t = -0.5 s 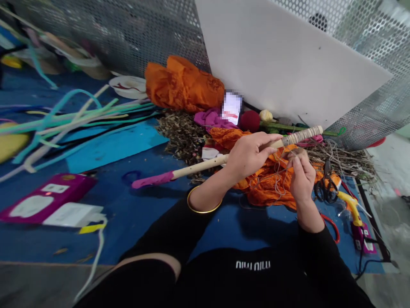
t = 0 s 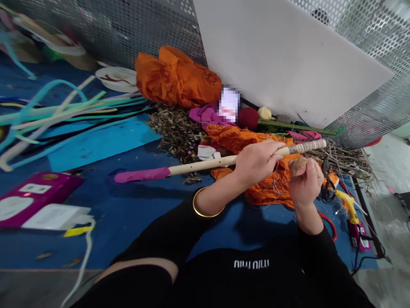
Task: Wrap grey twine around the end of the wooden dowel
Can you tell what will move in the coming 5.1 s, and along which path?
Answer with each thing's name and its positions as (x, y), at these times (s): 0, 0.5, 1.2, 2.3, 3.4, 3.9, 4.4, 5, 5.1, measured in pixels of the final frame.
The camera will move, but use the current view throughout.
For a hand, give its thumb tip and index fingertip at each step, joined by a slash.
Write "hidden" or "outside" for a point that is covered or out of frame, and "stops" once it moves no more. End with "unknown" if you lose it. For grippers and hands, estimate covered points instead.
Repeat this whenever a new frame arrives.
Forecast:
wooden dowel with magenta-wrapped end: (224, 161) (219, 162) (213, 159) (217, 154) (232, 160) (227, 164) (213, 162) (215, 157) (212, 157)
grey twine: (296, 157) (291, 155) (291, 161) (296, 166) (293, 159) (292, 160) (294, 157) (291, 166) (291, 167)
left hand: (278, 154)/(285, 145) (273, 151)/(279, 146) (275, 159)/(281, 155) (276, 162)/(285, 157) (276, 154)/(286, 146) (276, 154)/(282, 149) (273, 153)/(277, 152) (274, 164)/(279, 164) (275, 164)/(278, 165)
right hand: (310, 159)/(300, 176) (300, 170)/(287, 180) (306, 164)/(294, 166) (307, 155)/(300, 166) (305, 175)/(289, 182) (298, 162)/(286, 176) (306, 165)/(294, 173) (299, 157)/(292, 166) (297, 156)/(291, 165)

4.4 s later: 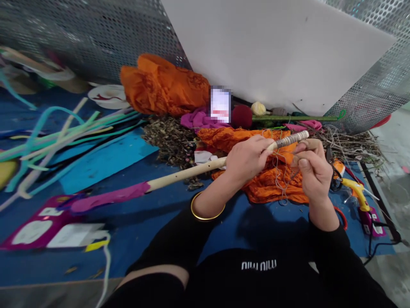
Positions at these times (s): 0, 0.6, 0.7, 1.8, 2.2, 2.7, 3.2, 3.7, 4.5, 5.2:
wooden dowel with magenta-wrapped end: (208, 166) (207, 162) (204, 162) (238, 158) (233, 156) (236, 161) (231, 162) (218, 163) (207, 167) (202, 162)
grey twine: (288, 151) (288, 160) (287, 161) (292, 153) (286, 150) (291, 156) (288, 158) (289, 152) (288, 160) (289, 160)
left hand: (270, 149)/(274, 146) (272, 160)/(278, 159) (273, 160)/(277, 160) (272, 156)/(281, 147) (269, 149)/(276, 137) (274, 153)/(280, 143) (273, 152)/(279, 145) (270, 149)/(275, 141) (272, 161)/(278, 157) (277, 160)/(280, 157)
right hand: (301, 158)/(291, 168) (295, 150)/(289, 160) (293, 150)/(289, 159) (306, 142)/(306, 146) (280, 155)/(276, 164) (299, 159)/(290, 174) (286, 166)/(280, 179) (305, 161)/(292, 168) (298, 150)/(292, 162) (292, 148)/(290, 161)

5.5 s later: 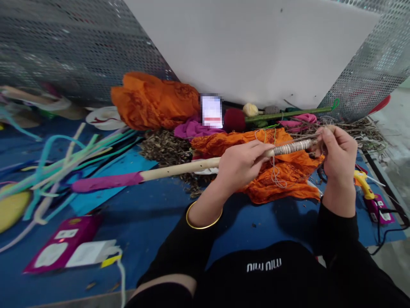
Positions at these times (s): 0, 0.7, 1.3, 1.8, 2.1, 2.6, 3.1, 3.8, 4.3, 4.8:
wooden dowel with magenta-wrapped end: (206, 163) (224, 161) (234, 164) (219, 170) (214, 174) (212, 174) (218, 172) (199, 167) (216, 163) (230, 160)
grey twine: (286, 153) (277, 144) (285, 153) (282, 153) (280, 159) (283, 158) (284, 158) (284, 160) (286, 153) (277, 149)
left hand: (268, 155)/(275, 147) (261, 146)/(267, 133) (269, 151)/(274, 143) (269, 153)/(273, 147) (270, 154)/(273, 149) (267, 161)/(274, 158) (270, 160)/(275, 156) (270, 162)/(277, 155) (266, 157)/(273, 149) (261, 150)/(269, 138)
right hand: (321, 126)/(317, 139) (277, 154)/(273, 162) (293, 145)/(289, 164) (304, 145)/(293, 158) (291, 160)/(284, 167) (294, 149)/(285, 158) (296, 150)/(286, 158) (282, 146)/(279, 155) (331, 125)/(323, 136) (267, 154)/(261, 149)

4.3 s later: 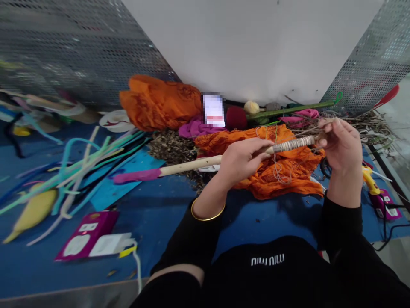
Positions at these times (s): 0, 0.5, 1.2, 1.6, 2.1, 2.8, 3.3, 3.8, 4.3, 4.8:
wooden dowel with magenta-wrapped end: (218, 160) (230, 157) (223, 155) (221, 161) (205, 162) (204, 163) (207, 162) (200, 163) (236, 155) (227, 150)
grey twine: (286, 149) (277, 145) (279, 146) (278, 149) (275, 148) (283, 153) (285, 151) (284, 152) (295, 146) (279, 138)
left hand: (266, 153)/(273, 145) (261, 146)/(268, 134) (272, 141)/(279, 134) (271, 143)/(278, 140) (271, 145)/(277, 141) (274, 152)/(278, 142) (277, 150)/(283, 143) (274, 149)/(279, 146) (274, 153)/(279, 146) (262, 138)/(269, 129)
right hand: (331, 119)/(324, 130) (267, 150)/(261, 145) (293, 142)/(290, 161) (279, 155)/(275, 169) (290, 143)/(283, 152) (290, 137)/(285, 150) (291, 136)/(289, 151) (288, 139)/(286, 152) (316, 122)/(314, 131) (273, 145)/(272, 155)

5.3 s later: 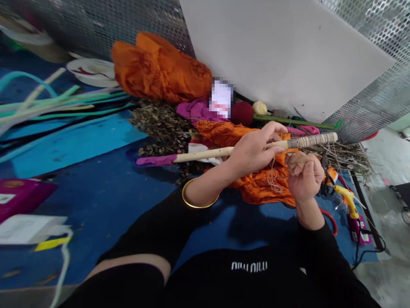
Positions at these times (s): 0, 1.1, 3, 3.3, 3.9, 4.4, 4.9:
wooden dowel with magenta-wrapped end: (237, 151) (222, 154) (241, 149) (241, 147) (244, 151) (242, 154) (253, 158)
left hand: (280, 148)/(286, 133) (276, 152)/(279, 148) (279, 152)/(286, 146) (280, 147)/(285, 139) (281, 150)/(288, 131) (282, 149)/(283, 144) (287, 159)/(292, 155)
right hand: (307, 162)/(294, 175) (306, 163)/(293, 164) (294, 151)/(291, 153) (283, 153)/(280, 164) (302, 162)/(292, 176) (307, 162)/(293, 178) (312, 142)/(307, 163)

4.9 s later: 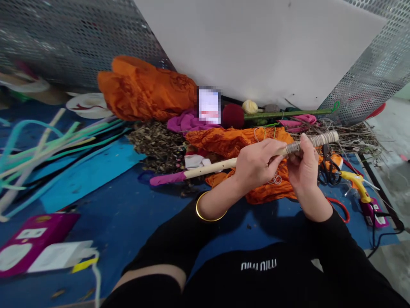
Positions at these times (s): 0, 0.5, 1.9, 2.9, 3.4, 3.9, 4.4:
wooden dowel with magenta-wrapped end: (245, 159) (242, 162) (242, 155) (206, 160) (206, 162) (203, 158) (195, 156)
grey twine: (293, 151) (291, 153) (295, 151) (283, 151) (283, 152) (286, 153) (287, 152)
left hand: (281, 154)/(286, 149) (280, 154)/(278, 155) (280, 152)/(276, 148) (272, 149)/(275, 145) (275, 151)/(275, 150) (274, 157)/(278, 147) (274, 153)/(276, 151)
right hand: (301, 131)/(303, 154) (295, 136)/(300, 152) (292, 165)/(293, 176) (290, 147)/(285, 162) (288, 147)/(282, 156) (291, 139)/(287, 151) (299, 136)/(294, 148)

